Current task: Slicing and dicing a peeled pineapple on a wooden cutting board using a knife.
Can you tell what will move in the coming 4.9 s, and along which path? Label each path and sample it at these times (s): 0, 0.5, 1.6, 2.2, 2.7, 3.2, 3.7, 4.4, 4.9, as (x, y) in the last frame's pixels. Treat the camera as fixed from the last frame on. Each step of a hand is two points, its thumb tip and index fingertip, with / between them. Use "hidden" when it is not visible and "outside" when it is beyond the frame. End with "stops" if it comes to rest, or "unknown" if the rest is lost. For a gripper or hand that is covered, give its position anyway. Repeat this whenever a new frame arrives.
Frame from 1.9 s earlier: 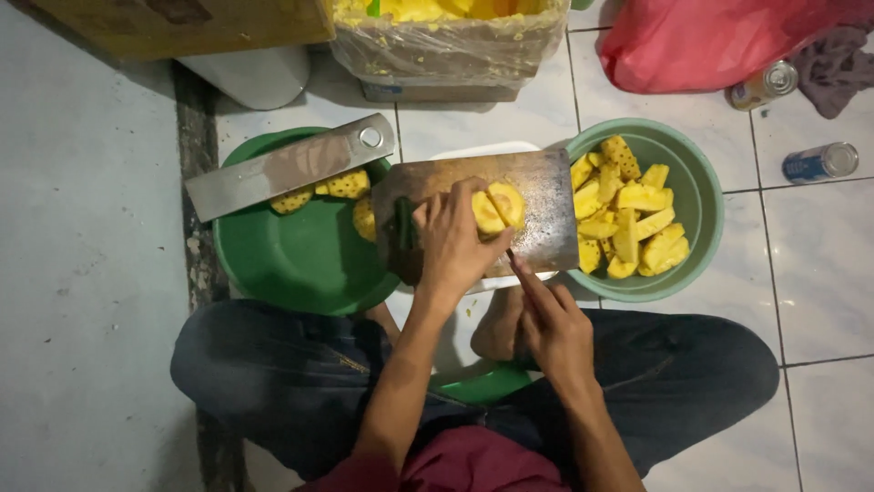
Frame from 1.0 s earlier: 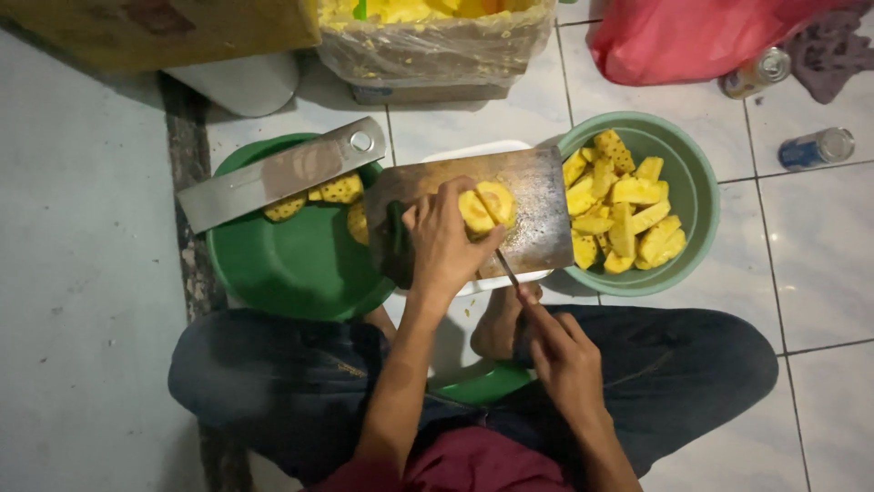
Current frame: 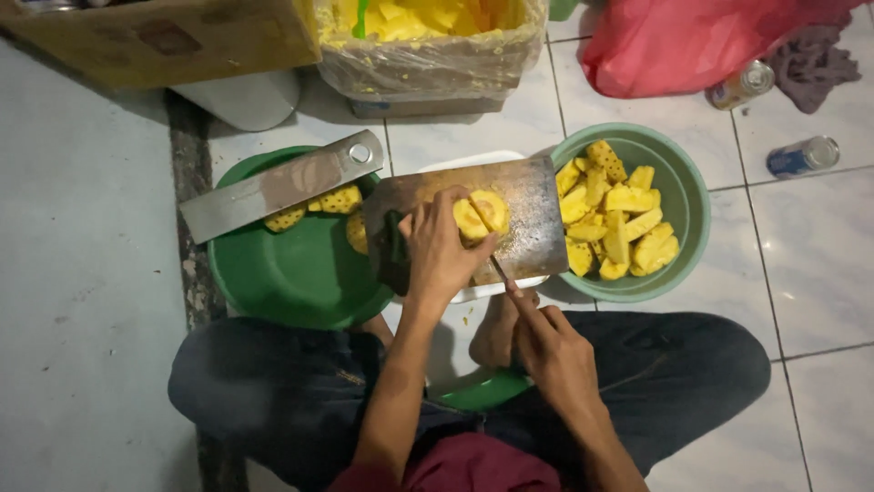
right hand: (525, 324)/(507, 287) (506, 295)/(492, 260) (522, 324)/(513, 282) (511, 307)/(498, 268) (511, 301)/(496, 264) (502, 296)/(490, 260) (523, 328)/(508, 292) (512, 317)/(501, 279) (522, 330)/(508, 293)

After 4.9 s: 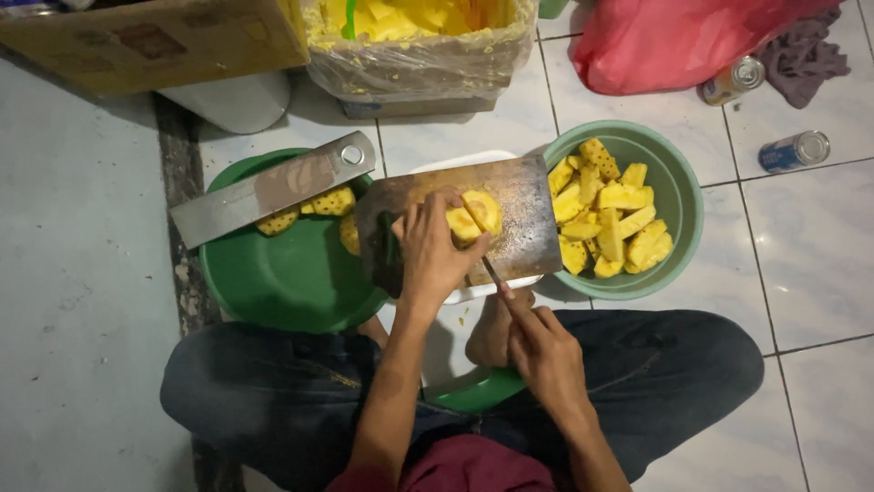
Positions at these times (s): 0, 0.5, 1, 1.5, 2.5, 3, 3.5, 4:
left hand: (489, 241)/(461, 206) (485, 241)/(458, 194) stops
right hand: (516, 329)/(501, 293) (515, 333)/(502, 284) (500, 310)/(486, 269) (507, 320)/(494, 279) (518, 334)/(506, 285) (511, 317)/(493, 278) (524, 334)/(508, 293) (515, 316)/(499, 281)

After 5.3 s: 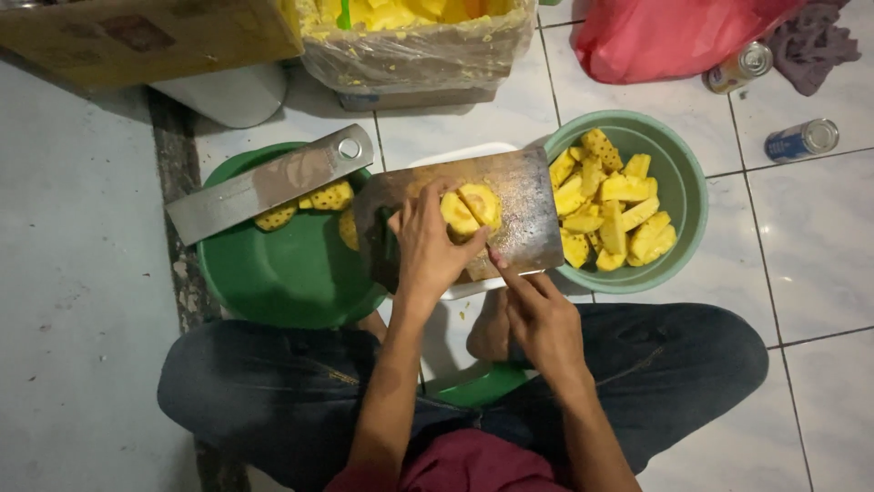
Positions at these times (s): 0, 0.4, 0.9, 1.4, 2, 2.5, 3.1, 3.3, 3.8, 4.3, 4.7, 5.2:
right hand: (510, 300)/(495, 265) (512, 303)/(496, 267) (512, 312)/(502, 278) (501, 298)/(485, 258) (496, 309)/(495, 270) (497, 304)/(494, 270) (509, 324)/(505, 288) (516, 331)/(516, 290) (504, 307)/(498, 271) (511, 323)/(507, 285) (515, 327)/(509, 281) (488, 298)/(488, 258)

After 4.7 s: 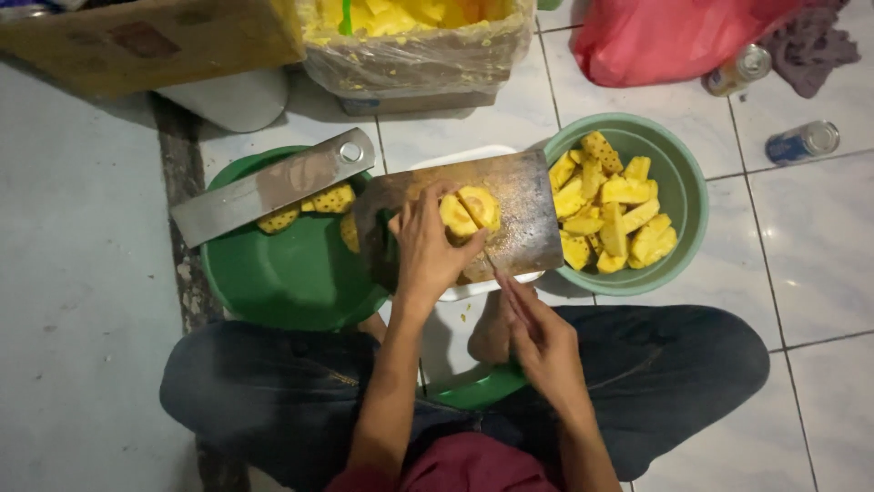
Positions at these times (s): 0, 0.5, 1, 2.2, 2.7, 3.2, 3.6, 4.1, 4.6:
right hand: (514, 328)/(508, 282) (487, 299)/(487, 260) (497, 311)/(498, 274) (496, 308)/(490, 267) (514, 329)/(509, 291) (505, 325)/(504, 287) (500, 312)/(492, 272) (500, 315)/(496, 276) (501, 319)/(500, 279)

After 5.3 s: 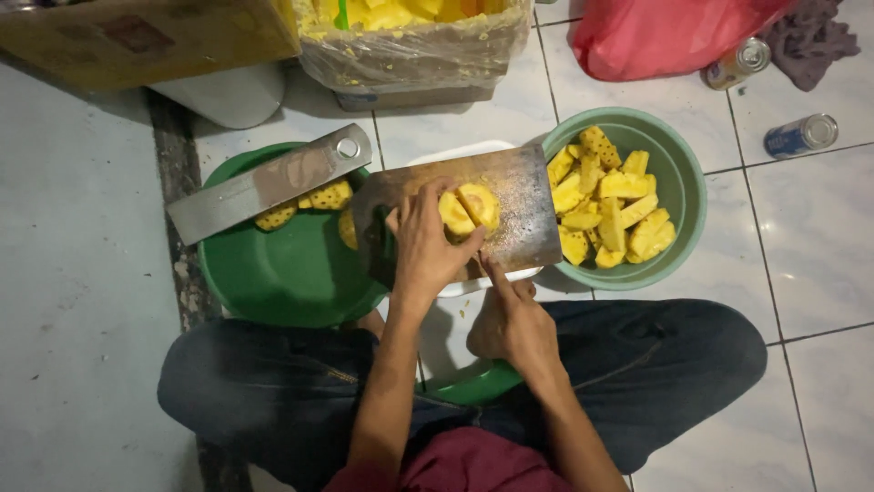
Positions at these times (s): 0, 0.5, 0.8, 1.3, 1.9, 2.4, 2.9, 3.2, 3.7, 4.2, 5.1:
knife with red handle: (486, 260) (494, 278) (496, 287) (495, 283) (486, 268) (497, 290) (500, 288) (485, 266) (500, 291) (509, 291) (491, 273)
right hand: (497, 315)/(484, 255) (514, 340)/(512, 289) (528, 362)/(523, 315) (519, 354)/(520, 310) (505, 318)/(493, 266) (530, 370)/(524, 318) (527, 362)/(527, 320) (502, 316)/(489, 259) (527, 362)/(524, 315) (541, 372)/(538, 324) (513, 322)/(502, 284)

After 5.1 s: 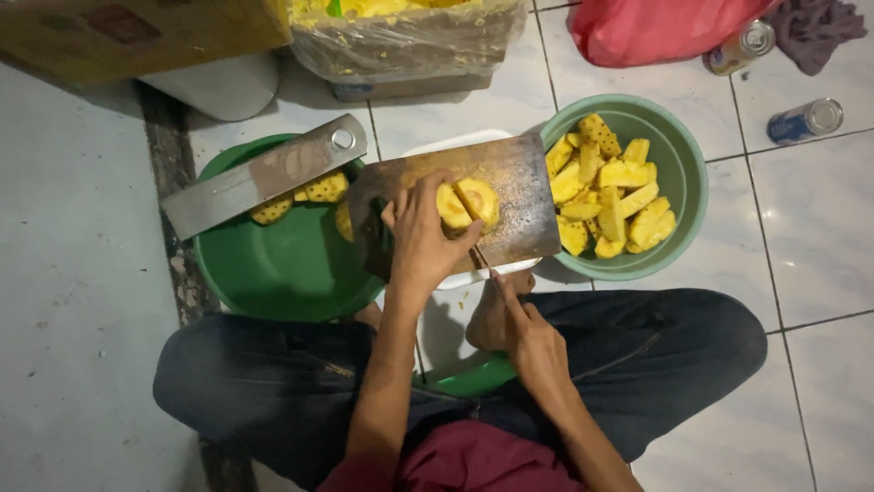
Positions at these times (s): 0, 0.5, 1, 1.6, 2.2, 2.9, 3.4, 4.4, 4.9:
knife with red handle: (488, 268) (503, 286) (511, 296) (513, 299) (489, 262) (525, 305) (581, 260) (545, 252) (536, 258)
peeled pineapple: (464, 204) (466, 203) (467, 202) (467, 201) (467, 204) (443, 206) (432, 213) (438, 225) (427, 237)
left hand: (481, 227)/(451, 178) (478, 225)/(451, 176) (482, 228)/(451, 176) (486, 231)/(455, 178) (489, 228)/(456, 180) (471, 228)/(437, 178) (452, 232)/(414, 177) (466, 258)/(430, 197) (425, 255)/(394, 208)
right hand: (510, 318)/(499, 279) (537, 355)/(527, 312) (542, 370)/(538, 326) (547, 370)/(545, 323) (504, 309)/(492, 265) (559, 371)/(556, 328) (591, 312)/(596, 293) (560, 306)/(556, 283) (553, 308)/(550, 286)

